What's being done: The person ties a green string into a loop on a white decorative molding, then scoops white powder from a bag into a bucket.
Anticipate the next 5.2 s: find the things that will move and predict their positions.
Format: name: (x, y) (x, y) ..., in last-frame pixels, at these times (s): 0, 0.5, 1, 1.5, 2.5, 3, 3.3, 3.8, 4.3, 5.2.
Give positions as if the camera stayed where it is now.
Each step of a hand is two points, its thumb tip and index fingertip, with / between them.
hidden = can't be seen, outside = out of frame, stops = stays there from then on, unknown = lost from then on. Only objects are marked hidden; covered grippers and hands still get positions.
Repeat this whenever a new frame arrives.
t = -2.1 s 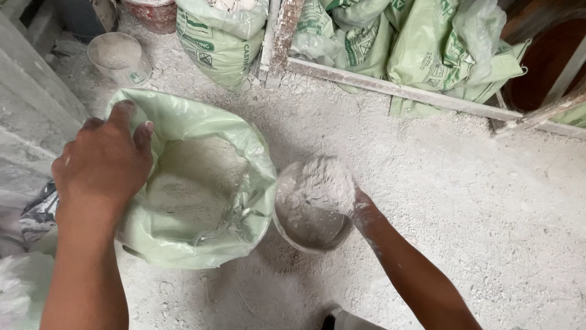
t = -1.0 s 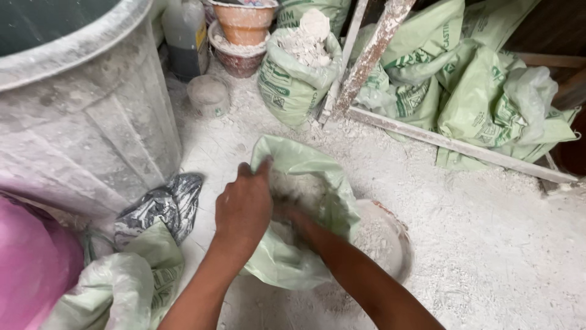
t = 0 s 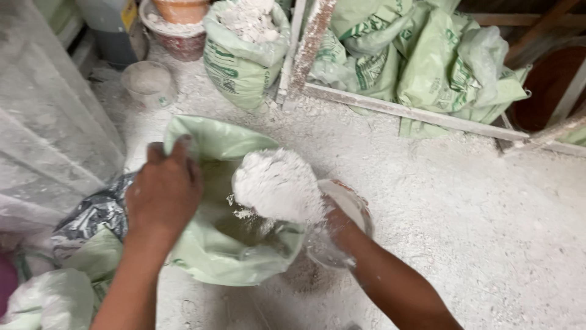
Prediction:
left hand: (192, 162)/(186, 137) (193, 156)/(181, 135) (188, 161)/(182, 136) (175, 171)/(186, 140) (188, 175)/(197, 144) (191, 165)/(187, 139) (189, 159)/(183, 132) (195, 157)/(182, 130) (192, 158)/(191, 140) (178, 178)/(190, 151)
right hand: (271, 175)/(255, 180) (337, 190)/(326, 195) (343, 188)/(342, 192) (235, 201)/(240, 194) (230, 227)/(227, 224) (247, 183)/(237, 186) (331, 167)/(320, 171) (353, 199)/(350, 205) (285, 197)/(286, 196) (215, 219)/(221, 211)

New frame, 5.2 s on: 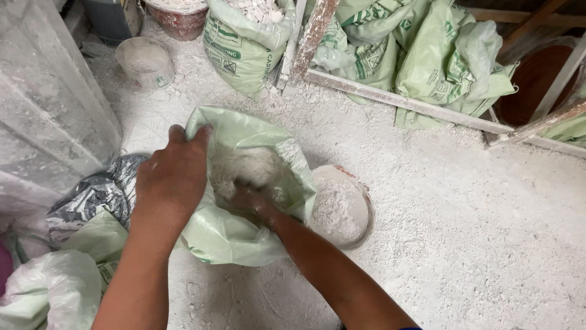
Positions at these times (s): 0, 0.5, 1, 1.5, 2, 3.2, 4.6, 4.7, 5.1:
round plaster-coated mixing bucket: (333, 206) (333, 206) (333, 206) (333, 206) (333, 206) (333, 206) (346, 213) (358, 221) (491, 235)
open light green bag of white powder: (247, 186) (248, 184) (239, 181) stops
left hand: (193, 156)/(203, 130) (197, 152)/(203, 126) (203, 146)/(201, 116) (215, 143)/(207, 110) (311, 311)/(309, 291) (278, 287)/(266, 291) (317, 236)/(308, 244) (323, 246)/(314, 257) (391, 272)/(378, 278)
right hand: (218, 203)/(222, 195) (232, 194)/(220, 196) (325, 160)/(308, 165) (345, 182)/(335, 191) (339, 206)/(334, 196) (263, 184)/(229, 177) (366, 201)/(367, 207) (378, 213)/(378, 215) (495, 229)/(494, 231)

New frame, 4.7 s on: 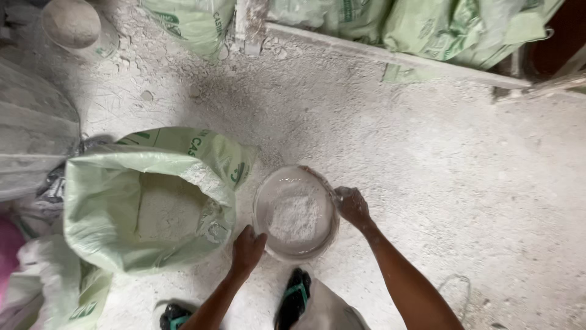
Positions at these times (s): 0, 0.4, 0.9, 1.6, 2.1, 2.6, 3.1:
round plaster-coated mixing bucket: (296, 214) (353, 282) outside hidden hidden hidden hidden
left hand: (266, 230)/(257, 239) (280, 290)/(272, 291) (322, 177)/(307, 151) outside outside outside outside
right hand: (331, 193)/(333, 192) (401, 247)/(404, 244) outside outside outside outside outside

